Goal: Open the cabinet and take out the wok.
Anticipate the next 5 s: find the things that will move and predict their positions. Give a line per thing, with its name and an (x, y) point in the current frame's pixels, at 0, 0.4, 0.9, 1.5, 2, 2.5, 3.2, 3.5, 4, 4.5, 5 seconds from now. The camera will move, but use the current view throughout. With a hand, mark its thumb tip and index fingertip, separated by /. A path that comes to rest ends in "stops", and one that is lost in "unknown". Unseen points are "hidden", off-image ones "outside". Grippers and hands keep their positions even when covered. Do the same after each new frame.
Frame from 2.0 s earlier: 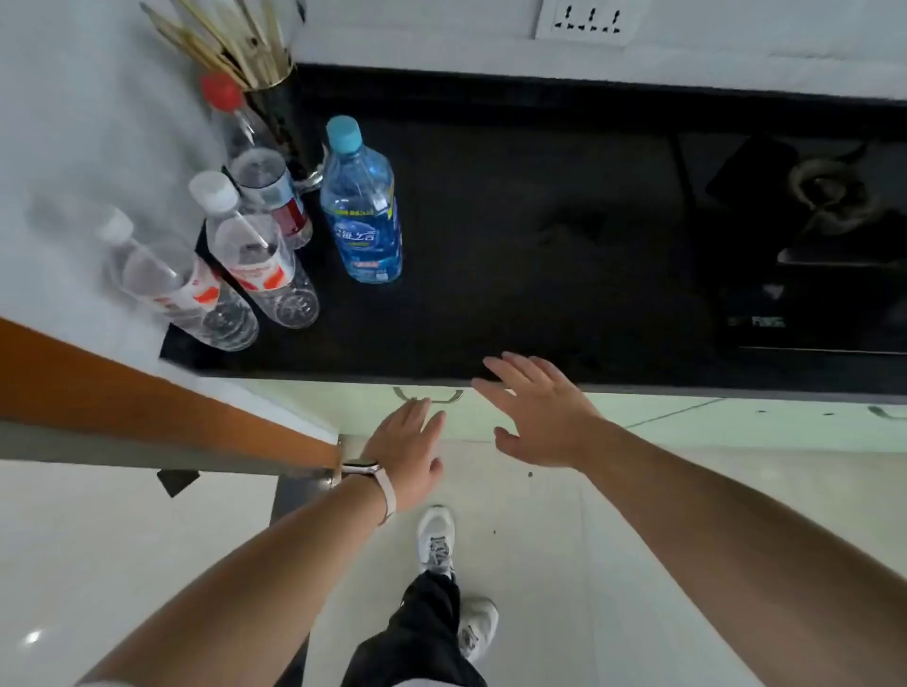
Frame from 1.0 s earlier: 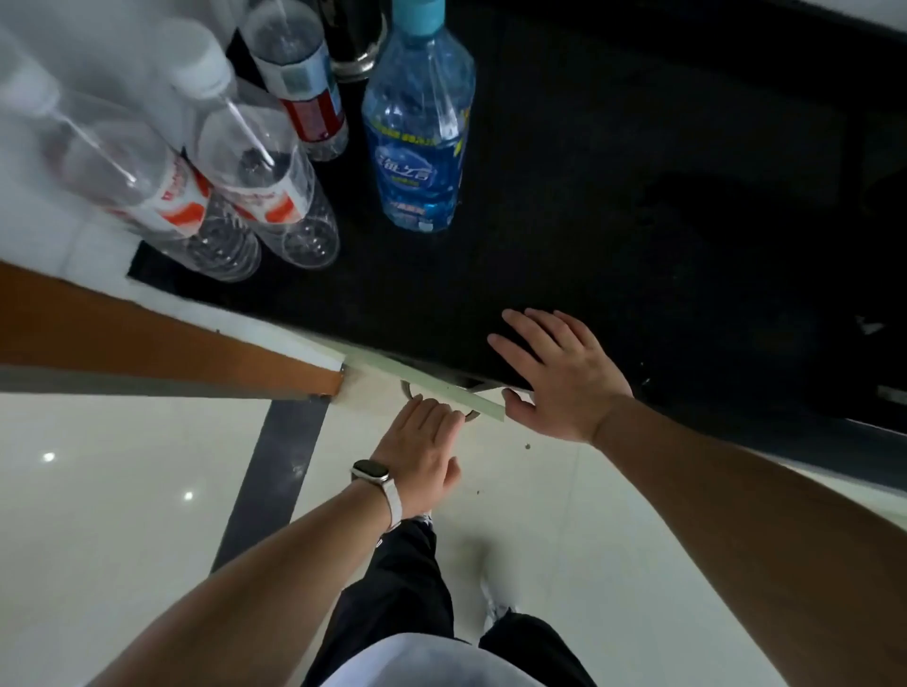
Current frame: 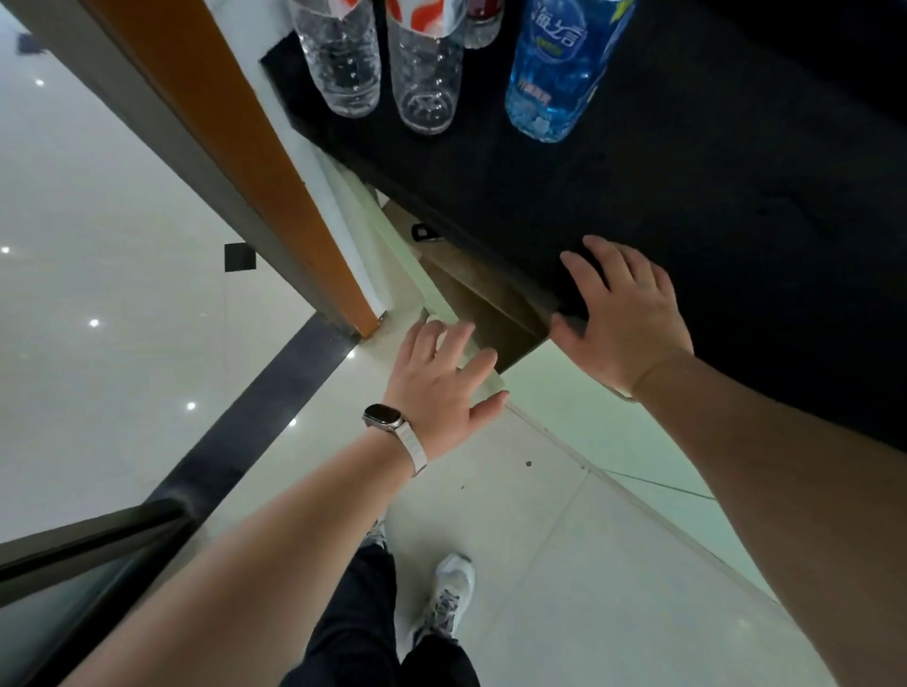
pale green cabinet door: (418, 283) (375, 290) (321, 315) (288, 305) (282, 298) (262, 320) stops
black wok with handle: (427, 232) (427, 232) (427, 232) (427, 232) (427, 232) (427, 232) (427, 232) (534, 279) (526, 288) (497, 303) (492, 302)
left hand: (498, 389)/(478, 357) (439, 423)/(418, 400) (283, 446)/(284, 412) (177, 426)/(192, 383) (214, 423)/(214, 375) (344, 401)/(344, 341) (431, 275)/(427, 236) (450, 246)/(442, 224) (443, 287)/(431, 279) (406, 335)/(396, 323) (407, 323)/(396, 320)
right hand: (557, 312)/(573, 253) (559, 313)/(579, 251) (557, 317)/(576, 255) (557, 314)/(574, 255) (557, 315)/(573, 254) (553, 322)/(569, 261) (447, 305)/(458, 262) (449, 302)/(463, 265) (462, 303)/(483, 275) (432, 315)/(451, 283) (423, 319)/(437, 287)

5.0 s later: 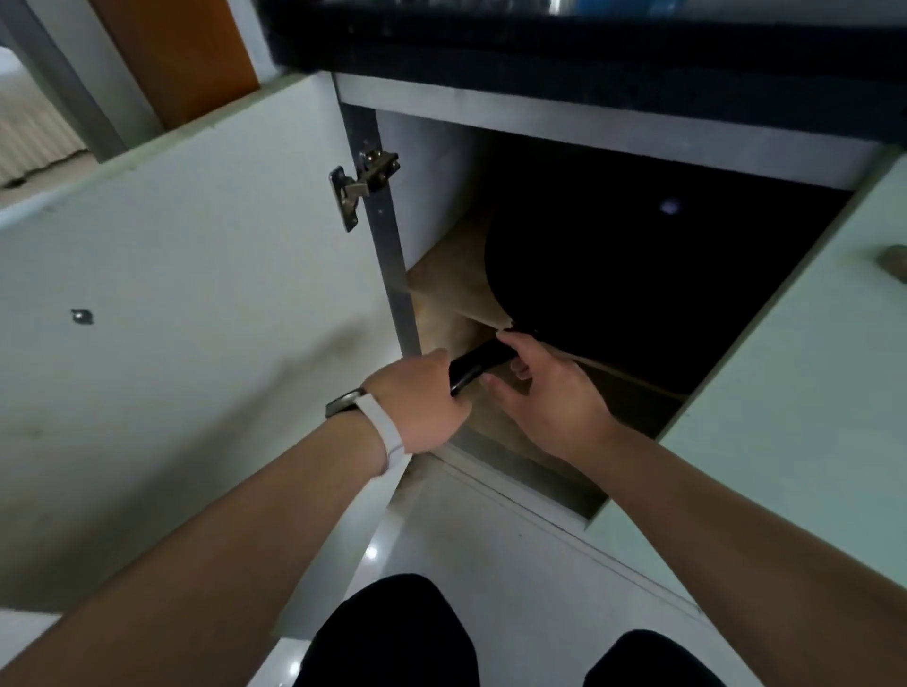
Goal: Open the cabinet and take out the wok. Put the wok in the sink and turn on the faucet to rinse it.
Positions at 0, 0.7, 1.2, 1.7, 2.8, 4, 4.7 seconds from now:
black wok with handle: (624, 276) (619, 283) (597, 289) (518, 195) hidden hidden hidden
left hand: (461, 389)/(443, 386) (475, 425)/(469, 439) (445, 465)/(439, 484) (360, 554)/(340, 577) unknown
right hand: (487, 379)/(501, 329) (487, 387)/(486, 383) (448, 436)/(445, 421) (362, 510)/(372, 490) unknown

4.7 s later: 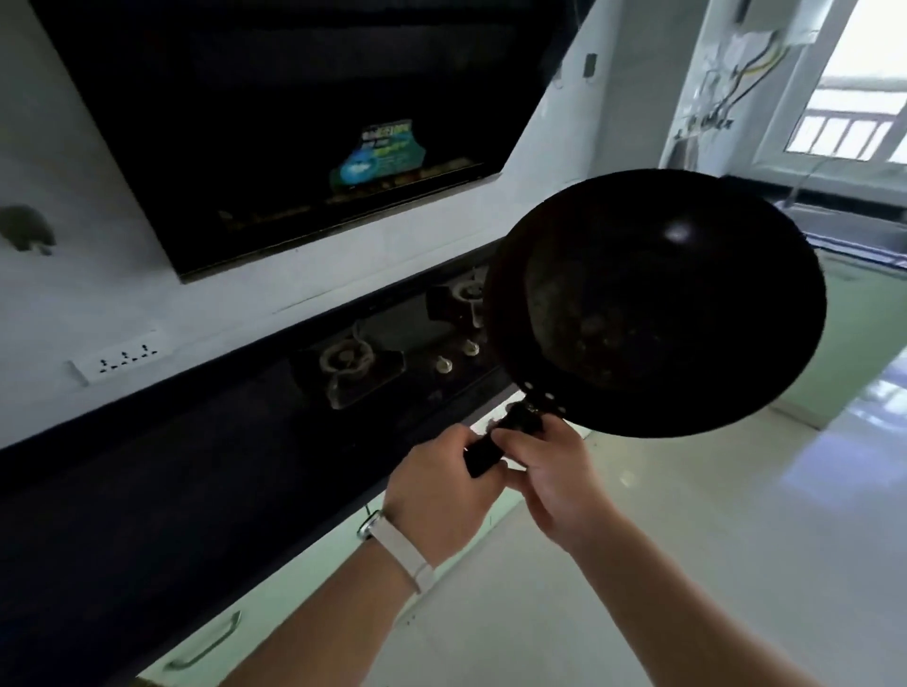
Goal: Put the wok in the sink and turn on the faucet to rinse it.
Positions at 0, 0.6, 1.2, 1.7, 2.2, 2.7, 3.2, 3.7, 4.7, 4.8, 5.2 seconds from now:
black wok with handle: (653, 303) outside outside outside outside outside outside outside (905, 178) (900, 180) (879, 191)
left hand: (501, 461)/(488, 457) (765, 399)/(753, 398) (777, 323)/(768, 323) (803, 270)/(793, 273) outside/(895, 270) outside outside outside/(900, 210) (861, 213)/(855, 214) (856, 212)/(849, 213) (836, 217)/(826, 219)
right hand: (492, 440)/(493, 431) (747, 386)/(749, 384) (773, 320)/(777, 317) (801, 270)/(806, 269) (900, 269)/(903, 271) outside outside (903, 211)/(906, 211) (854, 213)/(858, 211) (848, 213)/(853, 211) (828, 220)/(830, 218)

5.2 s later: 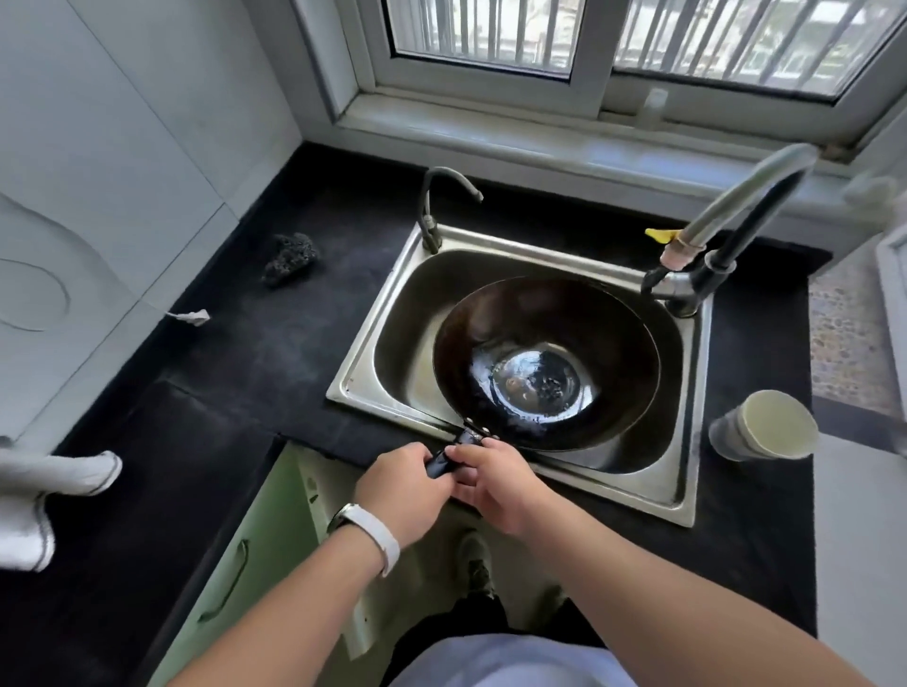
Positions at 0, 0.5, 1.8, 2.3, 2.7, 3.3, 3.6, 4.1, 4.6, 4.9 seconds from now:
black wok with handle: (546, 363) (553, 364) (555, 382) (544, 382) (540, 382) (558, 386) stops
tall gooseneck faucet: (744, 220) (744, 220) (744, 220) (744, 220) (738, 218) (735, 223) (740, 205) (757, 194) (762, 193) (741, 209)
left hand: (452, 470)/(430, 478) (456, 455)/(435, 462) (450, 424)/(433, 422) (428, 409)/(419, 403) (421, 400)/(411, 393) (525, 354)/(506, 342) (641, 246)/(649, 217) (702, 239)/(709, 199) (697, 241)/(702, 205) (649, 268)/(661, 227)
right hand: (443, 459)/(449, 448) (451, 436)/(450, 435) (593, 364)/(590, 360) (638, 308)/(637, 303) (652, 277)/(673, 276) (654, 282)/(658, 267) (648, 285)/(646, 270) (653, 301)/(641, 259) (661, 315)/(640, 276) (660, 318)/(649, 284)

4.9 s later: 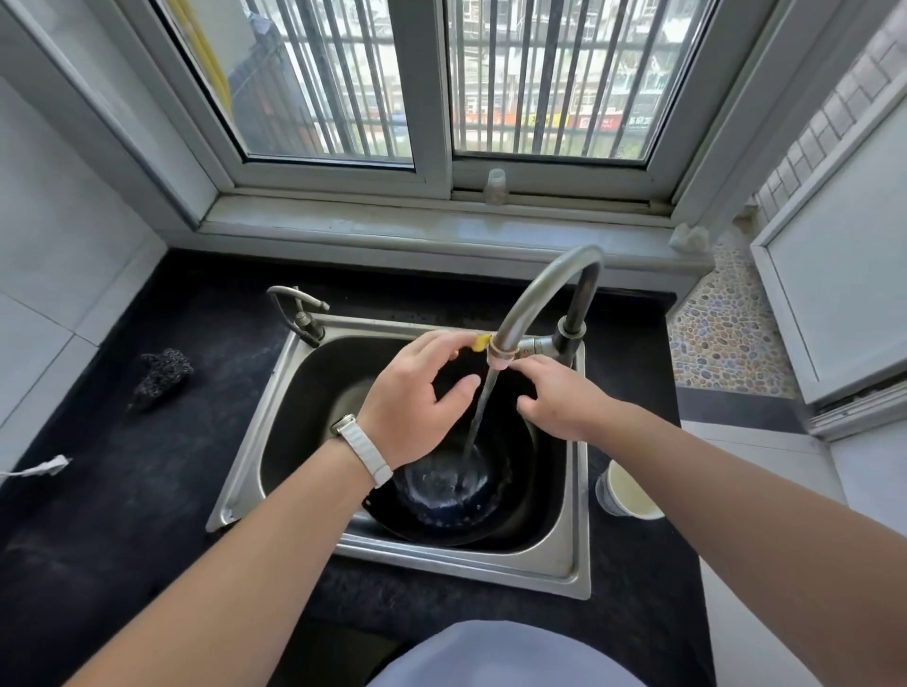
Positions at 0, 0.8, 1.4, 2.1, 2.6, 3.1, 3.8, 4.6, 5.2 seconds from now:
black wok with handle: (456, 475) (443, 452) (441, 454) (451, 456) (456, 460) (445, 454) (435, 437) (441, 426) (429, 428)
tall gooseneck faucet: (556, 297) (543, 314) stops
left hand: (471, 376)/(475, 335) (277, 509)/(271, 491) (287, 535)/(256, 538) (320, 542)/(297, 555) (340, 555)/(311, 569) (336, 570)/(304, 589) (321, 617)/(295, 639) (333, 622)/(314, 639) (333, 623)/(313, 652)
right hand: (520, 397)/(510, 359) (409, 535)/(406, 506) (292, 534)/(301, 501) (320, 553)/(332, 535) (358, 537)/(367, 536) (342, 544)/(337, 550) (314, 577)/(317, 579) (321, 582)/(337, 574) (320, 587)/(334, 569)

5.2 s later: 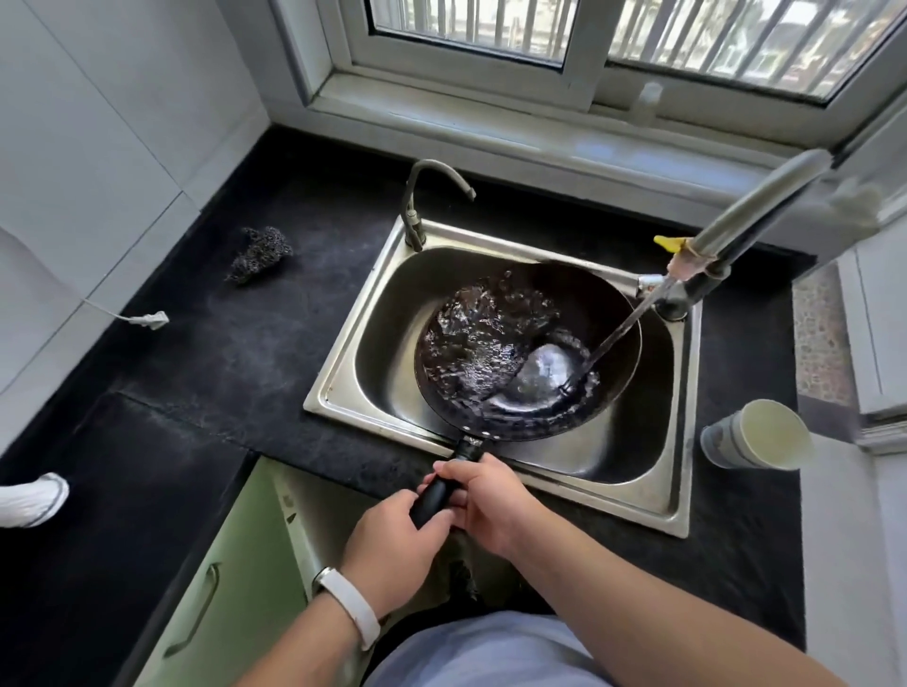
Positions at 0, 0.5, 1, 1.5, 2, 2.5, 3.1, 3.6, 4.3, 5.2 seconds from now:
black wok with handle: (529, 350) (516, 345) (498, 332) (499, 341) (525, 350) (528, 358) (522, 366) (528, 354) (542, 340) (529, 345)
left hand: (449, 507)/(426, 530) (445, 514)/(430, 528) (433, 503)/(409, 515) (433, 508)/(408, 514) (455, 518)/(432, 532) (457, 539)/(452, 544) (460, 522)/(450, 523) (450, 514)/(437, 515) (434, 512)/(432, 503) (452, 507)/(436, 513)
right hand: (432, 474)/(440, 461) (428, 478)/(442, 472) (415, 469)/(411, 470) (411, 472)/(406, 477) (432, 480)/(439, 479) (446, 482)/(460, 473) (446, 460)/(460, 459) (436, 447)/(442, 451) (453, 444)/(454, 437) (463, 443)/(461, 438)

